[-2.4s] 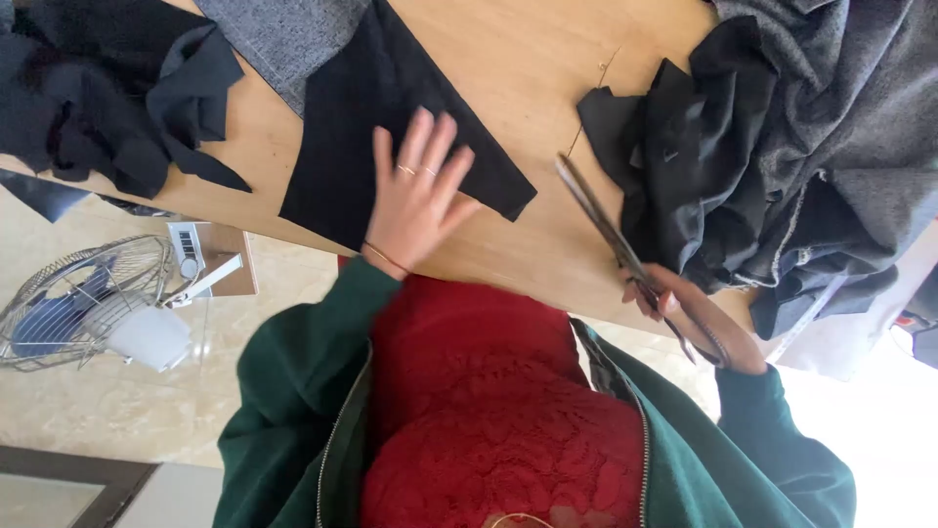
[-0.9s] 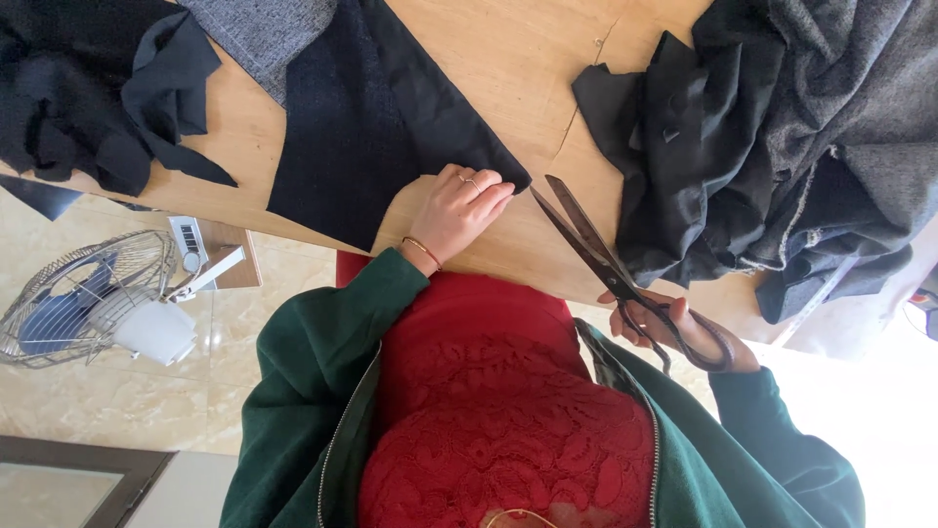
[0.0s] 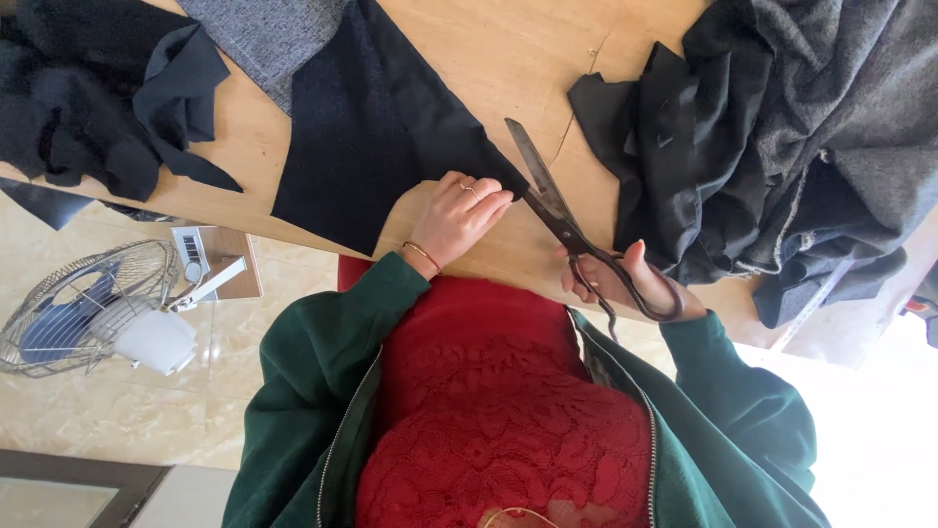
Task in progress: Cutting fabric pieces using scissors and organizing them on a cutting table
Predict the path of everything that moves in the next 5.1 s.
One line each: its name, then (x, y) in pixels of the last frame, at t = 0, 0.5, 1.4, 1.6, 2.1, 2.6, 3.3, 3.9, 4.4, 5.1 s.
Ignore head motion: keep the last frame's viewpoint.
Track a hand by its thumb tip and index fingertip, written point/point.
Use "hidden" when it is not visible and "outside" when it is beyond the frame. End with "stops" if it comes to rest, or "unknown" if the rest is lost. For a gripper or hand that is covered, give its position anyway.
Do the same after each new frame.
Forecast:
large tailor scissors: (577, 241) (571, 231) (526, 177) (524, 175) (578, 193) (571, 200) (576, 171) (509, 143) (476, 134) (400, 97)
gray fabric panel with black lining: (366, 120) (368, 124) (373, 124) (370, 123) (392, 117) (370, 79) (374, 112) (353, 108) (348, 110) (333, 100)
left hand: (510, 198)/(507, 201) (509, 199)/(504, 203) (511, 211)/(500, 215) (511, 212)/(499, 215) (354, 76)/(295, 49) (433, 94)/(413, 108) (305, 160)/(304, 162) (362, 136)/(339, 116) outside outside
right hand: (645, 237)/(553, 284) (646, 220)/(574, 284) (572, 160)/(529, 221) (558, 152)/(531, 211) (632, 206)/(569, 211) (620, 217)/(558, 213) (590, 183)/(551, 162) (505, 183)/(502, 129) (480, 162)/(480, 141) (391, 116)/(416, 124)

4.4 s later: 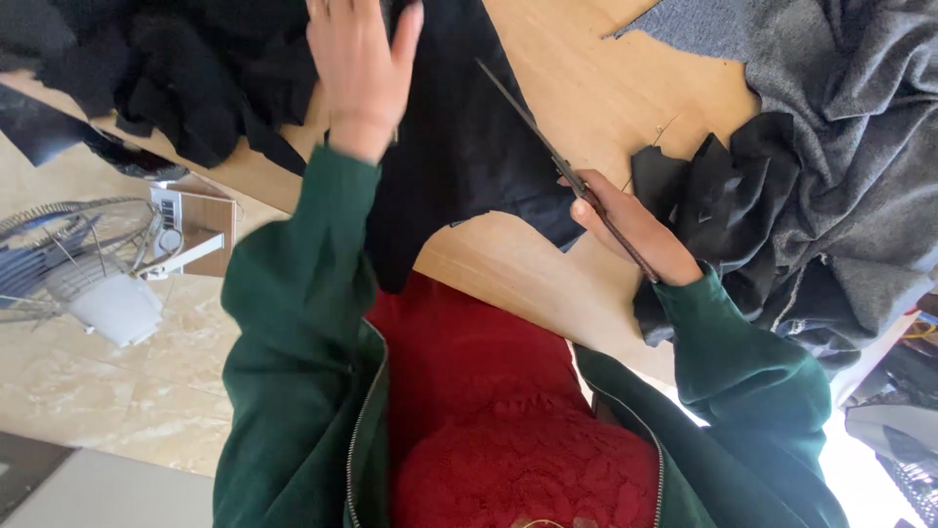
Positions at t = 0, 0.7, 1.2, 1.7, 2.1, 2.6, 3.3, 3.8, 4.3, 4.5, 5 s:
large tailor scissors: (572, 176) (531, 150) (504, 120) (489, 79) (466, 36) outside (515, 4) (647, 47) (656, 57) stops
gray fabric panel with black lining: (447, 125) (424, 99) (401, 77) (384, 50) (388, 48) (387, 55) (397, 54) (424, 91) (446, 102) (477, 70) (490, 77)
black fabric strip: hidden hidden hidden hidden hidden hidden (494, 8) (494, 8) outside outside outside
left hand: (415, 3)/outside outside outside outside outside outside outside (368, 176)/(328, 131) (376, 195)/(337, 144) (522, 185)/(510, 113) outside
right hand: (573, 202)/(562, 181) (521, 146)/(515, 153) (477, 109)/(485, 141) (444, 52)/(468, 100) outside/(446, 46) outside outside (648, 70)/outside unknown

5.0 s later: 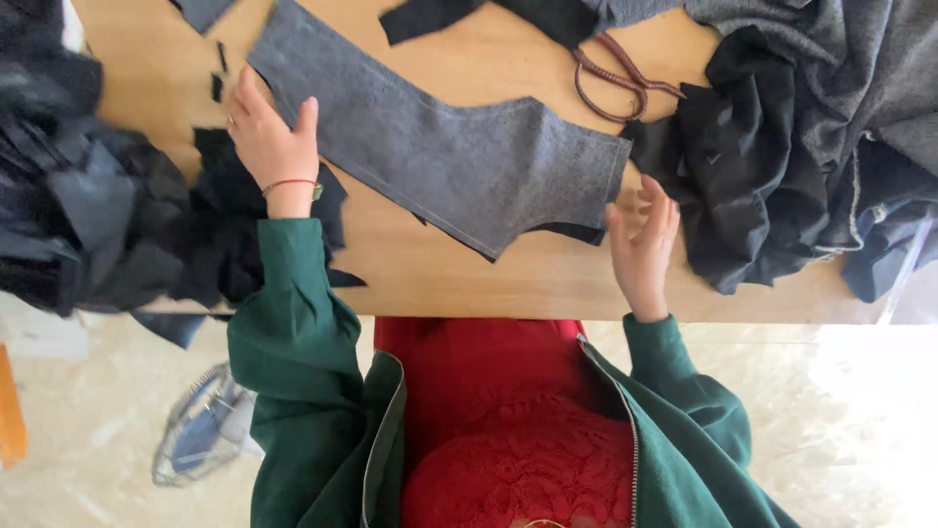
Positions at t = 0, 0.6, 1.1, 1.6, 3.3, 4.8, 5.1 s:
large tailor scissors: (601, 56) (601, 56) (601, 56) (601, 56) hidden (643, 25) (676, 34)
gray fabric panel with black lining: (447, 158) (510, 170) (521, 157) outside (924, 294) stops
gray fabric panel with white stitching: hidden hidden hidden hidden (540, 169) (299, 123) (305, 124)
left hand: (318, 104)/(254, 70) (485, 244)/(499, 192) (499, 171)/(510, 169) (610, 238)/(611, 229) (352, 192)/(450, 160) (358, 190)/(340, 173) (359, 126)/(334, 100)
right hand: (605, 210)/(642, 181) (582, 199)/(579, 200) (496, 209)/(542, 175) outside (755, 62)/(692, 41) (652, 88)/(679, 67) (667, 96)/(708, 80)

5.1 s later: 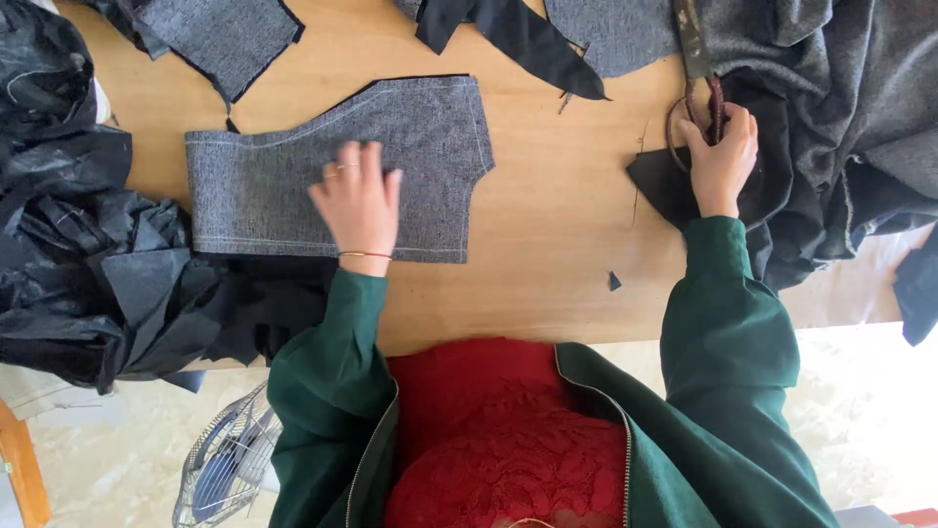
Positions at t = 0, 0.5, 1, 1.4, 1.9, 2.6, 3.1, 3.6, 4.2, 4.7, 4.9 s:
large tailor scissors: (698, 73) (702, 144) stops
black fabric strip: (520, 32) (523, 28) (566, 153) (598, 259) (563, 254) (533, 243) (547, 231) (573, 237) (598, 265) (558, 227) (546, 220)
left hand: (399, 171)/(376, 149) (412, 169)/(389, 149) (475, 209)/(472, 189) (595, 330)/(626, 293) (491, 282)/(476, 264) (503, 263)/(501, 223) (490, 248)/(500, 242) (553, 251)/(565, 192) (555, 255)/(561, 253) (509, 221)/(500, 220) (500, 215)/(496, 218)
right hand: (684, 123)/(722, 109) (595, 74)/(604, 77) (582, 262)/(575, 265) (606, 340)/(616, 320) (654, 217)/(665, 208) (549, 236)/(557, 202) (598, 200)/(594, 194) (586, 231)/(595, 231) (644, 241)/(682, 235) (602, 203)/(618, 199) (610, 210)/(620, 194)

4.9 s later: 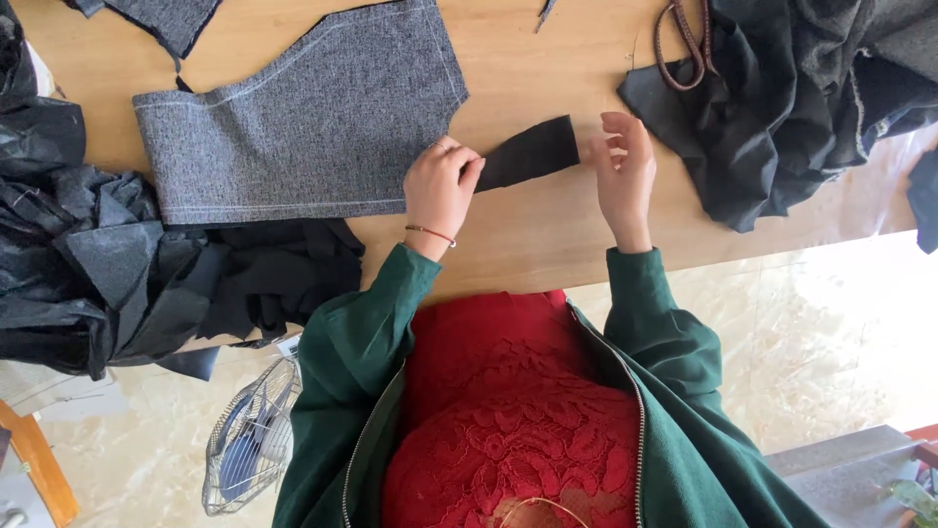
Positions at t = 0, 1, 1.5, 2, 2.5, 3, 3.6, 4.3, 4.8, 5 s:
black fabric strip: (528, 154) (526, 153) (511, 157) (507, 158) (511, 157) (499, 135) (441, 141) stops
left hand: (481, 160)/(477, 163) (478, 167)/(465, 168) (457, 185)/(447, 190) (443, 190)/(437, 194) (463, 171)/(458, 155) (472, 160)/(478, 156) (431, 93)/(447, 79) (407, 99)/(404, 91) (424, 188)/(403, 188) (424, 189)/(409, 195)
right hand: (597, 140)/(606, 120) (489, 226)/(492, 183) (486, 227)/(494, 188) (487, 227)/(495, 190) (559, 158)/(569, 143) (538, 124)/(569, 119) (433, 212)/(424, 200) (459, 187)/(442, 181) (463, 75)/(471, 73) (462, 76)/(472, 79)

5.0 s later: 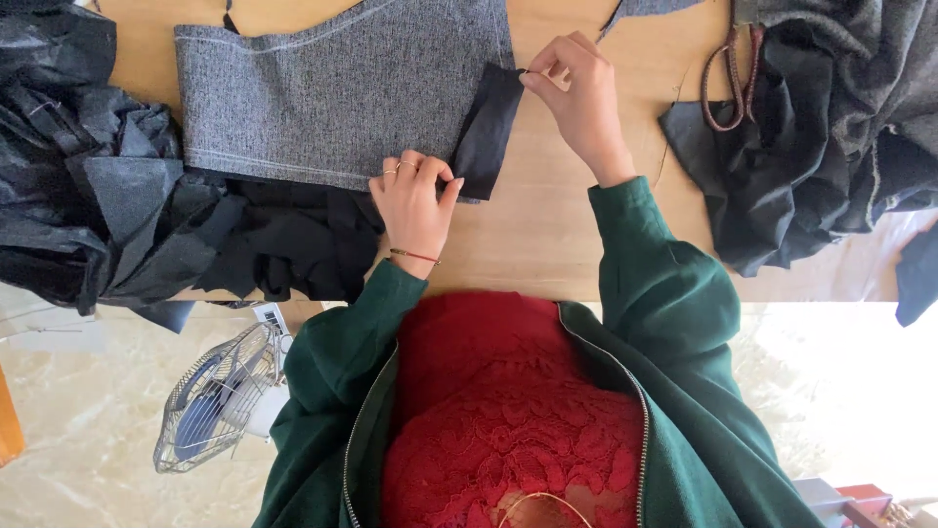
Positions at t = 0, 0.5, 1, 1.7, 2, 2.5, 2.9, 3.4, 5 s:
black fabric strip: (488, 132) (479, 129) (482, 131) (489, 134) (489, 134) (492, 127) (500, 130) (542, 174) (508, 190)
left hand: (459, 180)/(444, 183) (458, 180)/(442, 172) (465, 191)/(465, 200) (475, 199)/(471, 196) (460, 196)/(471, 186) (460, 192)/(467, 190) (461, 198)/(469, 181) (461, 193)/(459, 184) (385, 269)/(377, 255)
right hand: (525, 75)/(536, 80) (512, 55)/(505, 47) (504, 75)/(520, 73) (516, 77)/(526, 64) (529, 65)/(532, 45) (479, 193)/(492, 156) (507, 191)/(508, 186) (555, 240)/(566, 225) unknown

